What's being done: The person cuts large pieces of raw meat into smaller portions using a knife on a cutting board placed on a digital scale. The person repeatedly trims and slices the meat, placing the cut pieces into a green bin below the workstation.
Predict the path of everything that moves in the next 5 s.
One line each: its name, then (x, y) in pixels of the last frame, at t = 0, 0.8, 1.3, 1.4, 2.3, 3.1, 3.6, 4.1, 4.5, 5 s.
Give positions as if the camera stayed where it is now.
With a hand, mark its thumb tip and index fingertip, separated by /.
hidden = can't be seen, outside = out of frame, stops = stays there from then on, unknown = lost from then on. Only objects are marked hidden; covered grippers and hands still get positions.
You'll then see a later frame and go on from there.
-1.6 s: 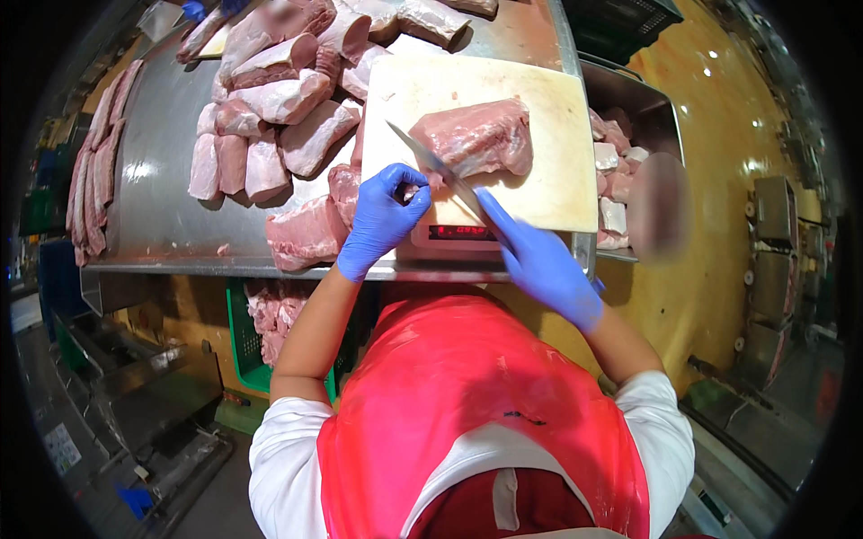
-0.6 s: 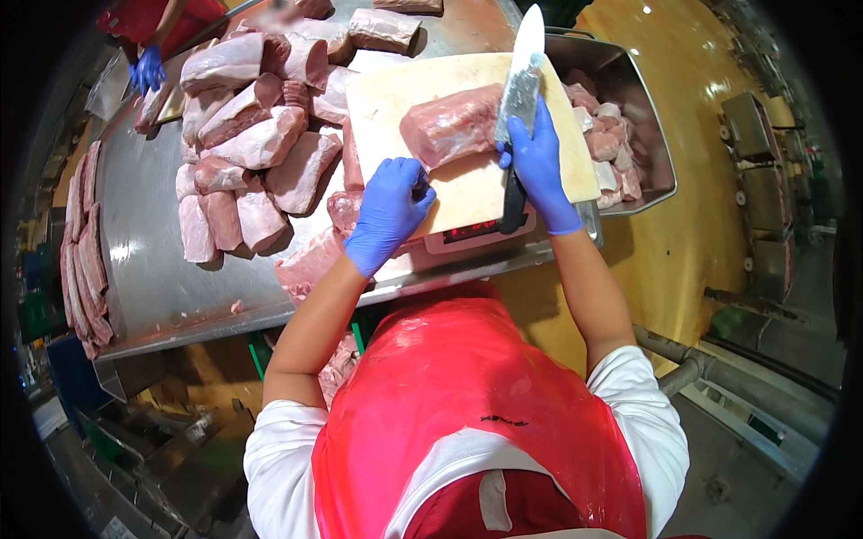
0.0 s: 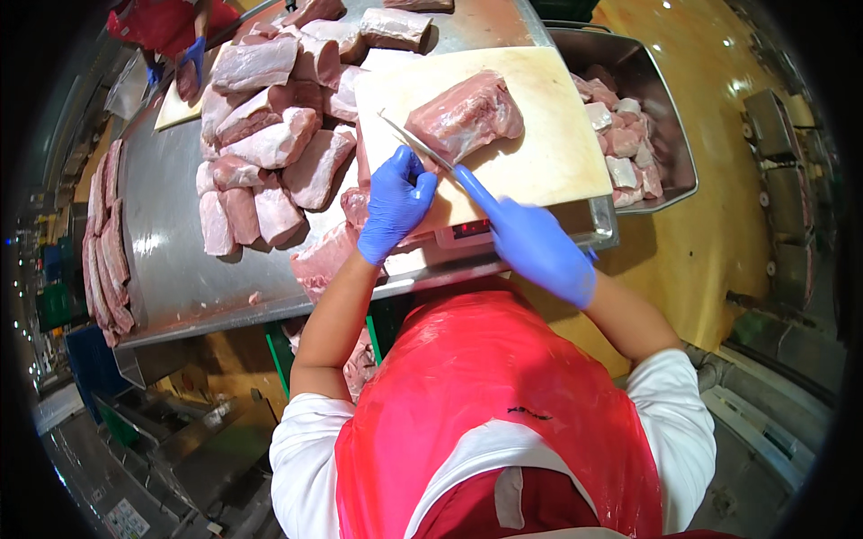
large black-handled knife: (442, 163) (489, 213) (488, 200) (517, 204) (566, 163) (612, 131) (638, 160) (499, 144) (503, 88) (608, 134)
thick pork loin portion: (467, 117) (467, 117) (467, 117) (467, 117) (467, 117) (461, 143) hidden hidden hidden hidden
small flat pork loin portion: (276, 213) (276, 213) (276, 213) (276, 213) (276, 213) (276, 213) (276, 213) (281, 212) (416, 135) (475, 134)
left hand: (428, 173)/(414, 177) (376, 181)/(367, 183) (385, 214)/(377, 197) (435, 209)/(422, 165) (349, 152)/(354, 146) (403, 133)/(400, 117) (336, 199)/(327, 189) (287, 209)/(271, 204) (357, 178)/(377, 151) (350, 131)/(349, 109)
right hand: (503, 228)/(471, 172) (544, 279)/(505, 218) (547, 261)/(514, 204) (567, 268)/(548, 209) (573, 198)/(580, 146) (596, 142)/(596, 131) (626, 168)/(630, 157) (494, 171)/(499, 154) (497, 102)/(495, 94) (593, 136)/(592, 126)

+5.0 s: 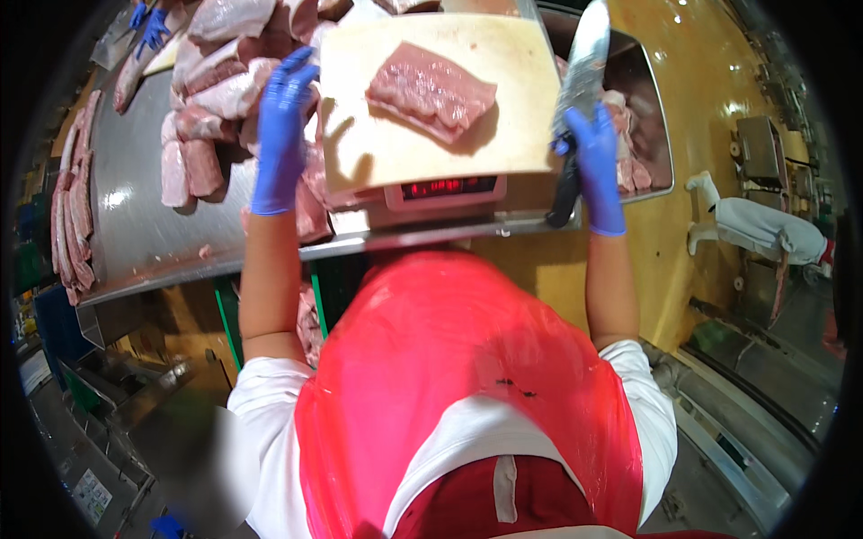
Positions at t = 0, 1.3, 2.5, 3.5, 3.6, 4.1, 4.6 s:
large black-handled knife: (577, 108) outside (547, 72) (566, 78) (562, 73) (571, 60) (557, 41)
broad pink pork loin chunk: (299, 216) (299, 216) (457, 109) (433, 86) stops
fat-capped pork loin block: hidden hidden (216, 22) (237, 43) (233, 50) (248, 112) (251, 143)
left hand: (302, 81)/(305, 60) (237, 1)/outside (369, 136)/(375, 95) (219, 22)/(210, 15) (225, 20)/(217, 20) (213, 104)/(209, 105) (263, 176)/(238, 162)
right hand: (561, 107)/(561, 98) outside (536, 74)/(535, 72) (557, 88)/(557, 85) (553, 86)/(555, 84) (564, 69)/(565, 67) (555, 28)/(547, 29)

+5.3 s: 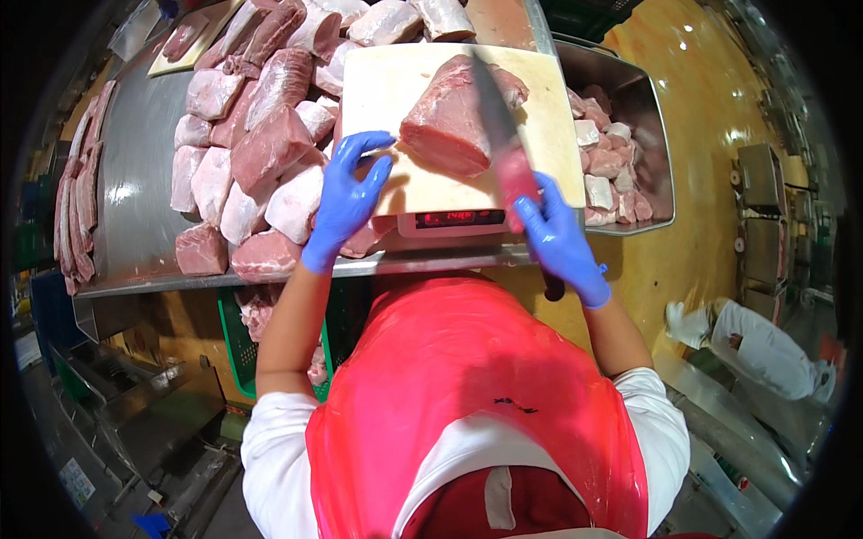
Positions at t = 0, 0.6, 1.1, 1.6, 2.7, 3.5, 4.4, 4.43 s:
large black-handled knife: (514, 168) (487, 223) (512, 160) (481, 192) (434, 92) (472, 113) (466, 227) (486, 224)
thin ragged pork slice: hidden hidden (409, 154) (431, 164) hidden hidden (353, 117) (355, 117)
left hand: (387, 155)/(386, 133) (385, 130)/(386, 120) (411, 150)/(403, 140) (419, 175)/(409, 172) (414, 150)/(409, 131) (397, 159)/(377, 146) (347, 150)/(338, 114) (346, 150)/(339, 114)
right hand: (521, 190)/(518, 162) (510, 248)/(504, 185) (519, 193)/(529, 157) (514, 240)/(521, 228) (462, 135)/(456, 89) (492, 165)/(499, 104) (496, 283)/(498, 215) (508, 277)/(515, 225)

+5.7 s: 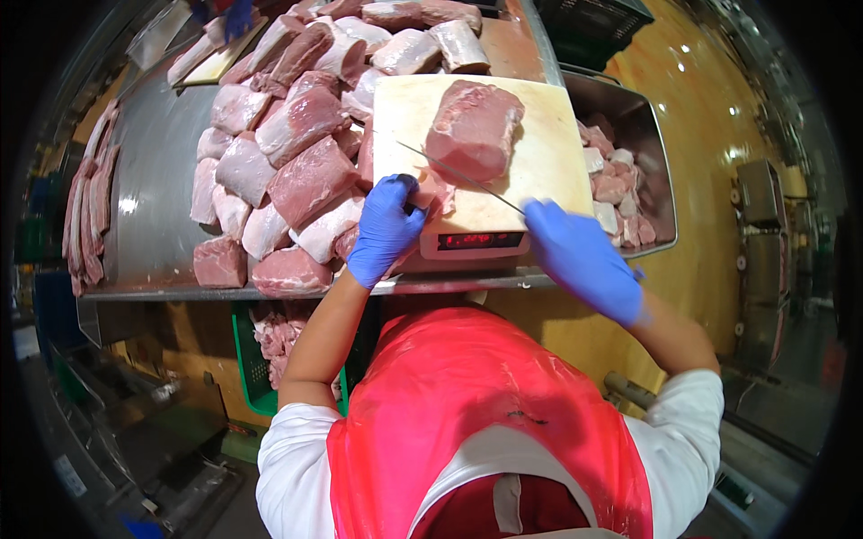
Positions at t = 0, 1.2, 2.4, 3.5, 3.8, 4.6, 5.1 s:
large black-handled knife: (492, 194) (562, 185) (524, 267) (456, 149) (478, 238) (509, 166) (463, 156)
broad pink pork loin chunk: (475, 131) (470, 140) (492, 154) stops
left hand: (427, 202)/(411, 191) (509, 114)/(509, 107) (437, 179)/(437, 171) (436, 187)/(426, 181) (400, 154)/(393, 152) (322, 282)/(303, 268) (455, 208)/(454, 196)
right hand: (538, 231)/(529, 217) (551, 206)/(545, 207) (550, 305)/(539, 251) (456, 164)/(467, 116) (499, 323)/(496, 253) (511, 188)/(520, 140) (497, 203)/(485, 156)

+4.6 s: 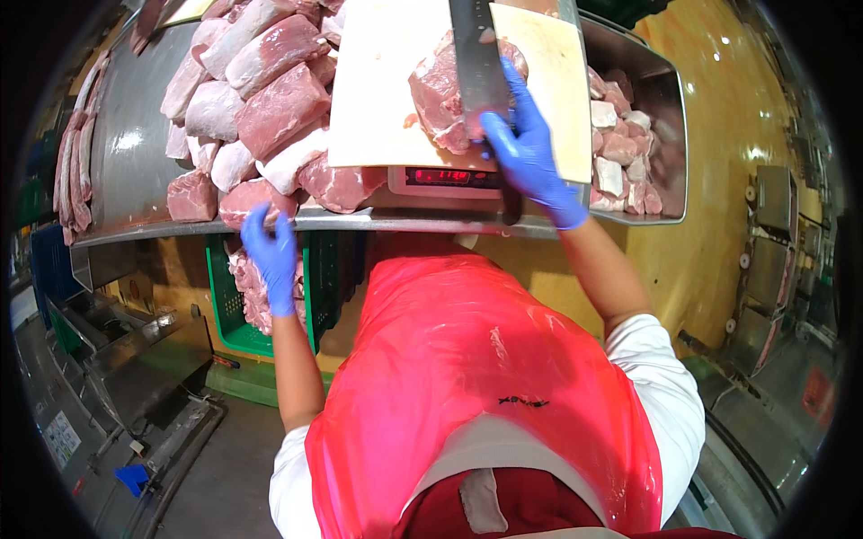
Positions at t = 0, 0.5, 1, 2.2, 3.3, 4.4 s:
large black-handled knife: (485, 94) (425, 80) (567, 154) (457, 137) (562, 20) (548, 41)
broad pink pork loin chunk: (458, 92) (458, 92) (452, 71) (467, 76) (484, 80) (463, 76)
left hand: (281, 223)/(262, 209) (417, 140)/(415, 127) (419, 140)/(423, 119) (385, 112)/(379, 98) (278, 165)/(266, 144) (398, 96)/(392, 74)
right hand: (485, 120)/(501, 67) (466, 136)/(453, 80) (608, 227)/(596, 167) (508, 214)/(479, 149) (556, 18)/(555, 5) (538, 49)/(566, 23)

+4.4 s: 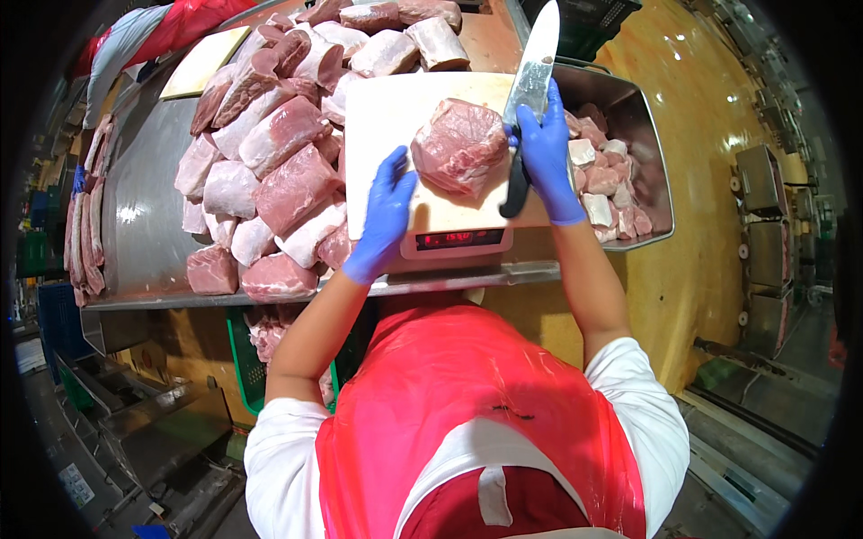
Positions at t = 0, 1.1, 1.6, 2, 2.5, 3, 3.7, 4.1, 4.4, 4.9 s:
large black-handled knife: (527, 105) (460, 154) (528, 211) (447, 176) (484, 191) (550, 95) (436, 148) (558, 172) (485, 148) (484, 180)
thin pink pork slice: hidden hidden (418, 185) (432, 184) (384, 223) hidden hidden hidden hidden hidden
left hand: (407, 171)/(399, 150) (424, 183)/(419, 179) (390, 200)/(383, 192) (422, 201)/(418, 194) (359, 242)/(351, 239) (350, 191)/(334, 165) (413, 213)/(413, 204) (457, 194)/(451, 184) (443, 191)/(440, 174) (440, 195)/(438, 188)
right hand: (519, 115)/(540, 85) (487, 199)/(482, 144) (590, 244)/(549, 207) (513, 217)/(472, 178) (548, 229)/(505, 195) (540, 98)/(537, 89) (483, 185)/(459, 147) (586, 208)/(570, 170) (513, 186)/(500, 136) (537, 211)/(507, 180)

